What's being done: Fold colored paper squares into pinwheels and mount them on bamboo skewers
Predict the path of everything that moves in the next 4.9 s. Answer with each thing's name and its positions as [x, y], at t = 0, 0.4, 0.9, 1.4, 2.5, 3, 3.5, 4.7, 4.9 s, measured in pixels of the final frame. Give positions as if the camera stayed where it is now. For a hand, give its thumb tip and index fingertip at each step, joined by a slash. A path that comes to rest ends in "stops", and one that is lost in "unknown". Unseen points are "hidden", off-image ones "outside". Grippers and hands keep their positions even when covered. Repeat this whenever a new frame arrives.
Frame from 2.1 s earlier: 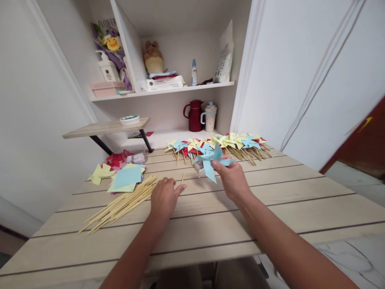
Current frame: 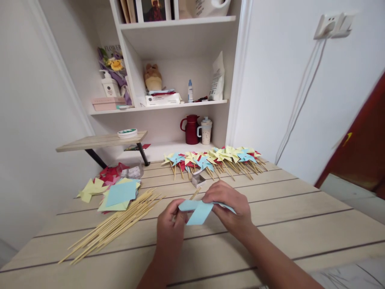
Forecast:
bamboo skewer: [193, 196] [196, 199] [189, 193] [179, 192] [196, 198] stops
left hand: [185, 211]/[188, 205] [185, 210]/[189, 207] [187, 206]/[189, 206] [180, 197]/[186, 204] [192, 211]/[193, 217] [191, 211]/[191, 219] [191, 209]/[194, 216] [189, 208]/[191, 222] [188, 207]/[190, 224]

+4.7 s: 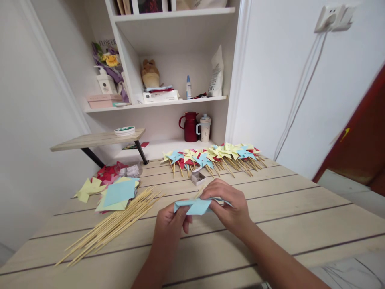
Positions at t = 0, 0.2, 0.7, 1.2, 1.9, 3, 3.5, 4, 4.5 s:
blue paper pinwheel: [200, 205] [200, 204] [202, 206] [200, 206] [195, 195] [172, 187] [172, 187] [169, 187] [168, 181]
bamboo skewer: [196, 196] [197, 198] [200, 200] [197, 200] hidden [178, 210] [178, 210] [178, 210] [178, 199]
left hand: [189, 206]/[191, 220] [188, 205]/[190, 222] [184, 210]/[192, 209] [182, 211]/[191, 206] [191, 204]/[195, 208] [179, 198]/[182, 199] [179, 198]/[181, 199] [179, 198]/[180, 197] [183, 199]/[185, 200]
right hand: [206, 197]/[201, 200] [206, 197]/[202, 200] [206, 199]/[211, 181] [207, 196]/[205, 197] [202, 191]/[204, 170] [181, 215]/[187, 224] [181, 220]/[187, 225] [183, 220]/[187, 222] [185, 208]/[188, 213]

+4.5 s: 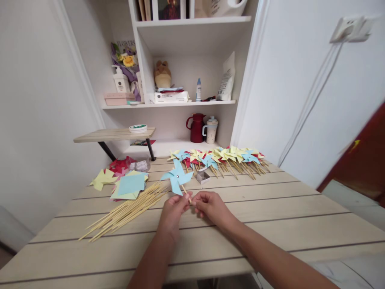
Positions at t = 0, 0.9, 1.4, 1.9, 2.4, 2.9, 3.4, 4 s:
blue paper pinwheel: [177, 177] [221, 143] [232, 148] [230, 155] stops
bamboo skewer: [186, 193] [229, 158] [241, 160] [238, 167] stops
left hand: [191, 194]/[192, 195] [199, 210]/[202, 209] [200, 213]/[204, 213] [200, 214]/[205, 215] [200, 213]/[205, 215] [200, 213]/[205, 215] [199, 213]/[205, 214] [201, 216]/[206, 216]
right hand: [192, 202]/[194, 207] [225, 166]/[227, 171] [238, 161]/[239, 160] [248, 153]/[244, 161] [248, 168]/[247, 167] [240, 165]/[240, 167] [242, 168]/[241, 170] [236, 157]/[235, 162]

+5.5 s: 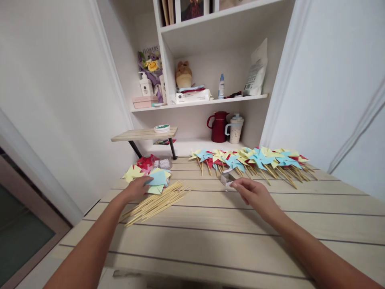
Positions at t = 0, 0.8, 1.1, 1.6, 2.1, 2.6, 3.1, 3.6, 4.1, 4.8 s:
blue paper square with slits: [157, 179] [157, 180] [156, 178] [159, 157] [234, 176] [235, 181] [230, 192] [213, 176] [214, 179] [220, 178]
left hand: [149, 186]/[154, 181] [154, 191]/[156, 181] [151, 185]/[153, 188] [155, 166]/[156, 166] [225, 180]/[224, 180] [212, 175]/[223, 181] [231, 190]/[232, 185] [214, 178]/[212, 169] [215, 180]/[215, 174] [220, 182]/[222, 182]
right hand: [233, 184]/[234, 191] [228, 189]/[228, 196] [228, 189]/[227, 196] [234, 180]/[231, 171] [241, 173]/[237, 169] [240, 178]/[238, 175] [232, 183]/[236, 188] [236, 183]/[233, 170] [230, 189]/[224, 189] [229, 187]/[229, 189]

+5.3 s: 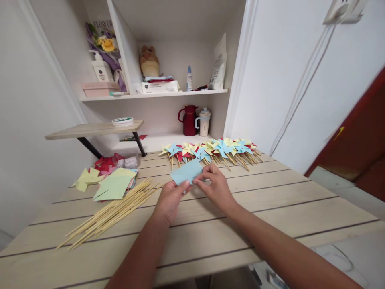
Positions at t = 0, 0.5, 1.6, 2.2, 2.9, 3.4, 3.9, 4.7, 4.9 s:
blue paper square with slits: [187, 173] [185, 174] [201, 171] [193, 177] [179, 177] [181, 173] stops
left hand: [192, 181]/[192, 178] [191, 182]/[189, 181] [177, 170]/[182, 167] [192, 180]/[191, 180] [177, 176]/[177, 175] [181, 177]/[180, 178] [184, 178]/[181, 179] stops
right hand: [195, 179]/[196, 182] [195, 179]/[195, 176] [201, 172]/[199, 171] [195, 178]/[194, 179] [190, 190]/[184, 185] [189, 184]/[189, 186] [190, 184]/[192, 186] stops

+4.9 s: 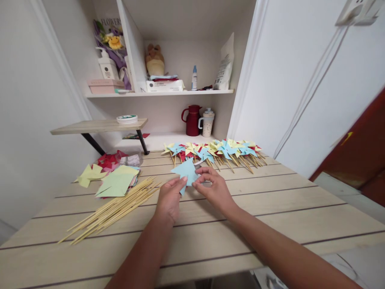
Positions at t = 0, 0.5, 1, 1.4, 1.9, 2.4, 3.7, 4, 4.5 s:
blue paper square with slits: [186, 173] [186, 173] [193, 177] [198, 179] [203, 174] [197, 180] [183, 177] stops
left hand: [190, 178]/[187, 179] [190, 179]/[187, 179] [187, 179]/[190, 179] [191, 181]/[196, 182] [177, 169]/[176, 162] [197, 180]/[193, 181] [181, 176]/[180, 175] [184, 177]/[182, 177] [187, 177]/[184, 178]
right hand: [194, 183]/[197, 187] [193, 183]/[197, 187] [198, 179]/[202, 159] [199, 180]/[198, 177] [203, 174]/[201, 173] [196, 180]/[197, 181] [194, 191]/[189, 183] [187, 192]/[186, 190] [191, 184]/[193, 187]

